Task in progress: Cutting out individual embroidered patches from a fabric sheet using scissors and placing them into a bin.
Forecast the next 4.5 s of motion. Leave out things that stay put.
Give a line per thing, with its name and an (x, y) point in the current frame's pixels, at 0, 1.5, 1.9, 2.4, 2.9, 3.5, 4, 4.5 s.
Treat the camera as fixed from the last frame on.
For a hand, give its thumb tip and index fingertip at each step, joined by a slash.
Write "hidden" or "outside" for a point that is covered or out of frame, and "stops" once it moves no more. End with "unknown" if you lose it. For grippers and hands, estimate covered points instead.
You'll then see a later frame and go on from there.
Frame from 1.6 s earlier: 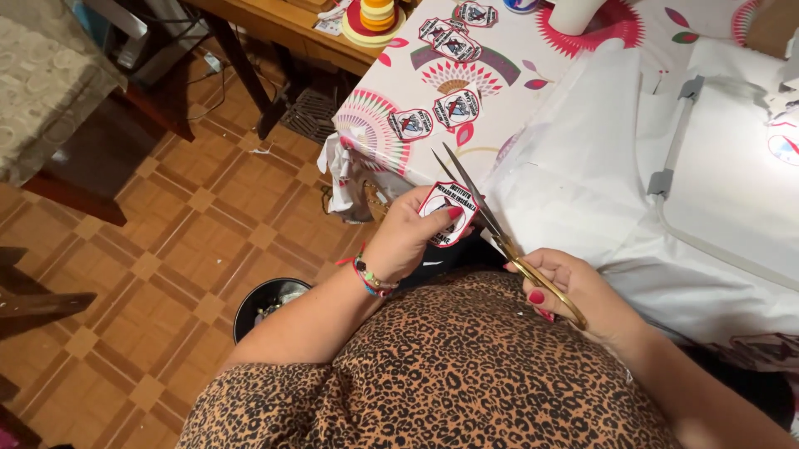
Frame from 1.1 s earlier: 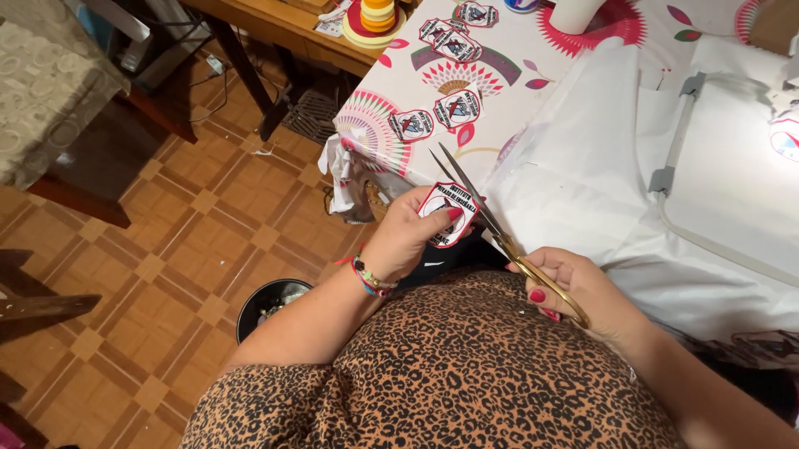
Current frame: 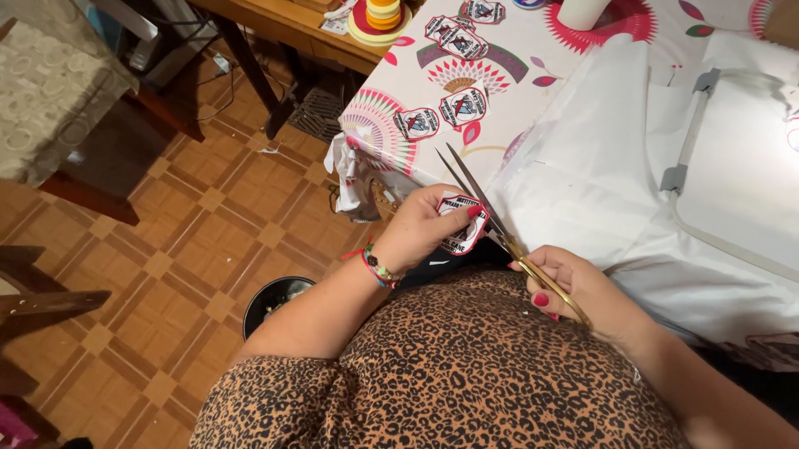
gold-handled scissors: (512, 246) (504, 237) (497, 221) (495, 221) (517, 192) (529, 194) (517, 229) (508, 240)
single red-bordered embroidered patch: (462, 223) (463, 220) (460, 207) (457, 201) (468, 246) (490, 254) (446, 203) (449, 206)
left hand: (476, 205)/(476, 203) (478, 203)/(479, 202) (475, 189)/(476, 190) (476, 183)/(475, 183) (489, 253)/(484, 218) (512, 265)/(508, 232) (467, 201)/(463, 192) (463, 206)/(457, 196)
right hand: (525, 291)/(520, 276) (516, 288)/(515, 269) (503, 265)/(505, 259) (495, 247)/(500, 256) (508, 250)/(522, 223) (512, 252)/(524, 220) (524, 273)/(520, 261) (516, 292)/(520, 267)

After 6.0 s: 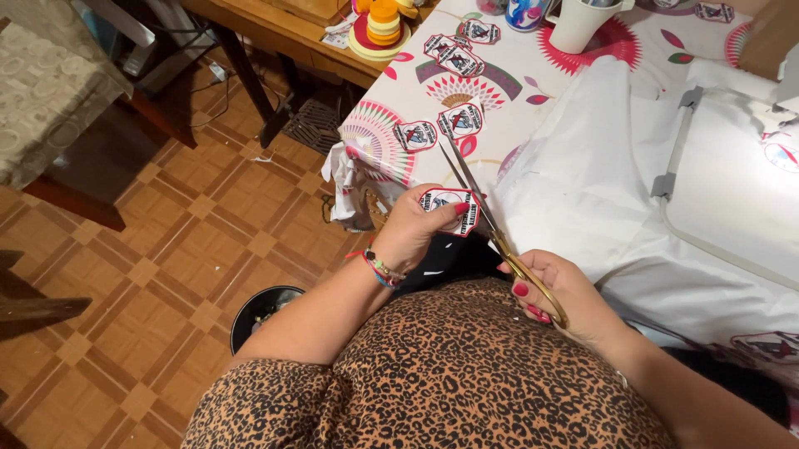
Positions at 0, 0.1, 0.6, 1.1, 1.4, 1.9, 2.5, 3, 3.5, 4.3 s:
gold-handled scissors: (499, 241) (498, 239) (493, 235) (487, 231) (488, 229) (508, 214) (506, 260) (502, 262) (502, 265) (494, 262)
single red-bordered embroidered patch: (449, 211) (448, 210) (450, 210) (445, 205) (445, 202) (460, 223) (441, 244) (443, 246) (441, 248) (434, 245)
left hand: (465, 204)/(456, 199) (465, 204)/(457, 198) (471, 204)/(462, 196) (462, 199)/(453, 192) (462, 195)/(455, 191) (468, 218)/(467, 213) (446, 248)/(463, 235) (452, 252)/(462, 243) (450, 251)/(459, 243) (446, 243)/(452, 237)
right hand: (512, 283)/(508, 277) (511, 283)/(509, 277) (502, 269)/(498, 272) (492, 255)/(494, 269) (494, 245)/(490, 265) (494, 263)/(504, 246) (515, 329)/(532, 271) (513, 327)/(526, 276) (512, 332)/(525, 280) (506, 325)/(519, 282)

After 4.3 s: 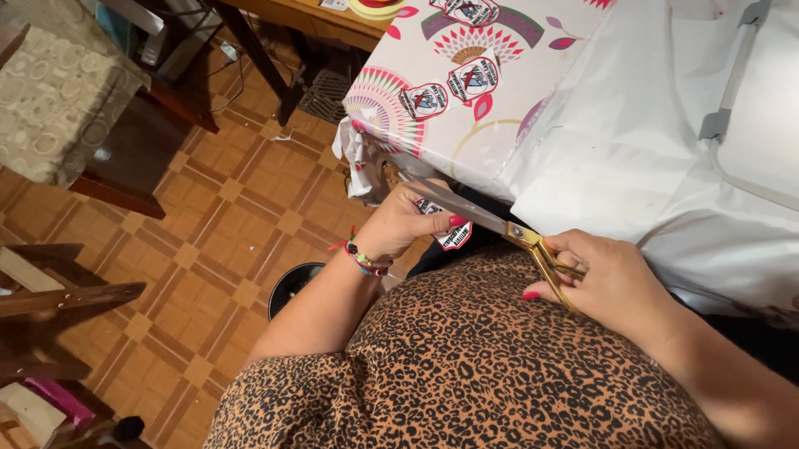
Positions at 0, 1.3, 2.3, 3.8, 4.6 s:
gold-handled scissors: (514, 233) (499, 257) (530, 259) (547, 232) (536, 237)
single red-bordered embroidered patch: (444, 222) (396, 48) (407, 61) stops
strip of two embroidered patches: (448, 91) (448, 91) (448, 91) (456, 150) (452, 180)
left hand: (457, 219)/(464, 211) (379, 53)/(375, 54) (378, 71)/(381, 73) (447, 142)/(443, 156) (429, 150)/(441, 129)
right hand: (529, 300)/(543, 253) (529, 306)/(528, 290) (553, 315)/(551, 286) (583, 281)/(547, 269) (579, 277)/(532, 272)

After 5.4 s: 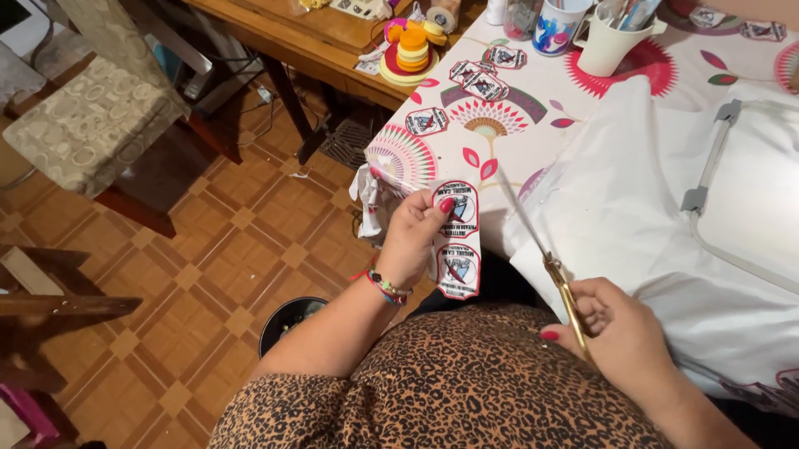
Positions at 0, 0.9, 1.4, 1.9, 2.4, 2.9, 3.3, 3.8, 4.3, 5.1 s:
gold-handled scissors: (553, 267) (536, 270) (540, 271) (543, 278) (522, 288) (515, 290) (519, 288) (526, 263) (521, 256) (529, 258)
strip of two embroidered patches: (457, 239) (442, 245) (438, 246) (442, 244) (432, 222) (449, 231) (464, 229) (458, 234) (464, 237) (449, 235)
left hand: (448, 203)/(444, 212) (434, 203)/(444, 219) (434, 204)/(444, 218) (437, 215)/(448, 209) (414, 195)/(423, 191) (431, 213)/(441, 191) (452, 224)/(462, 215) (444, 225)/(442, 216) (451, 229)/(445, 229) (439, 219)/(448, 216)
right hand: (545, 336)/(562, 299) (543, 329)/(565, 291) (546, 325)/(572, 293) (538, 330)/(556, 310) (541, 333)/(532, 324) (549, 331)/(525, 325) (564, 329)/(527, 326) (518, 327)/(553, 286) (525, 312)/(553, 274) (527, 319)/(555, 280)

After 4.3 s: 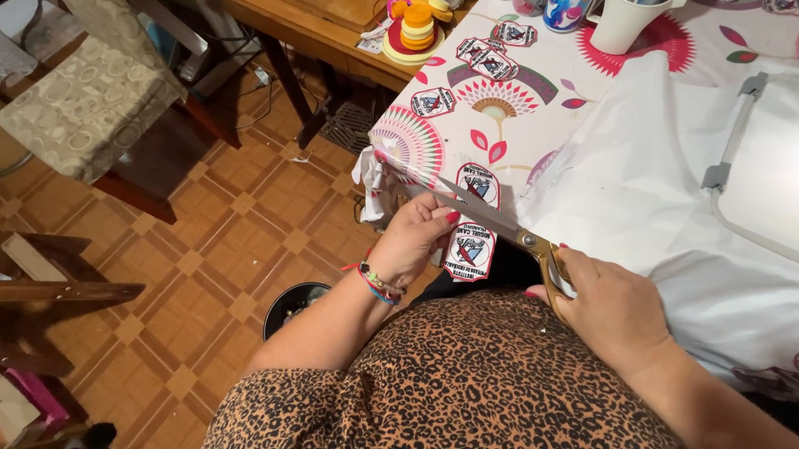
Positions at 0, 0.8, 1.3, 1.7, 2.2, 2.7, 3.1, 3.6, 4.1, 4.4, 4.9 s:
gold-handled scissors: (529, 241) (538, 242) (534, 250) (544, 247) (534, 251) (533, 251) (535, 248) (554, 242) (563, 230) (566, 164) (538, 248)
strip of two embroidered patches: (472, 222) (457, 220) (446, 235) (448, 233) (453, 243) (454, 245) (457, 244) (453, 217) (463, 222) (488, 243) (438, 199)
left hand: (458, 213)/(452, 214) (447, 203)/(455, 200) (444, 212)/(443, 218) (445, 212)/(453, 208) (449, 228)/(460, 215) (452, 228)/(461, 217) (457, 225)/(460, 218) (443, 204)/(441, 203) (453, 210)/(451, 210) (476, 233)/(477, 225) (445, 193)/(440, 172)
right hand: (533, 297)/(562, 259) (535, 305)/(564, 265) (541, 304)/(569, 265) (541, 305)/(565, 269) (539, 306)/(568, 266) (539, 304)/(571, 266) (541, 298)/(571, 262) (553, 297)/(554, 277) (561, 281)/(555, 266) (544, 225)/(561, 196) (552, 288)/(549, 275)

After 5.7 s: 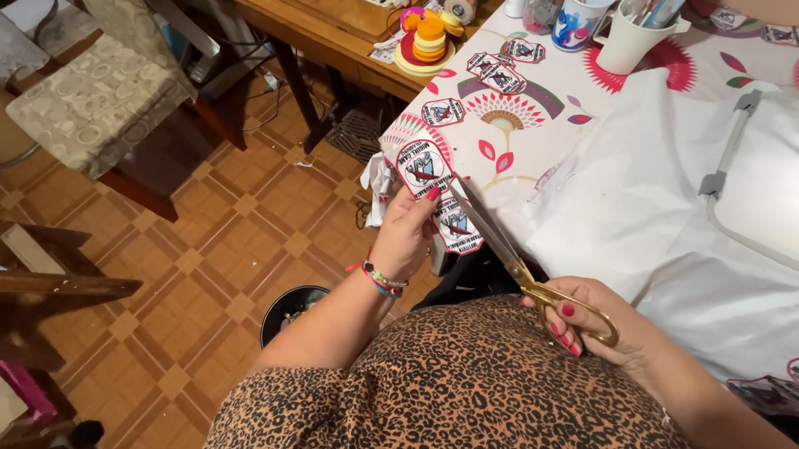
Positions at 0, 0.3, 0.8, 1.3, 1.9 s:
gold-handled scissors: (518, 272) (520, 270) (544, 240) (533, 238) (535, 243)
strip of two embroidered patches: (441, 197) (450, 205) (455, 203) (467, 214) (467, 214)
left hand: (435, 192)/(441, 183) (446, 201)/(447, 194) (450, 196)/(462, 184) (458, 209)/(463, 216) (455, 204)/(459, 214)
right hand: (556, 308)/(522, 305) (562, 309)/(522, 305) (534, 308)/(566, 262) (534, 297)/(565, 257) (535, 296)/(554, 267)

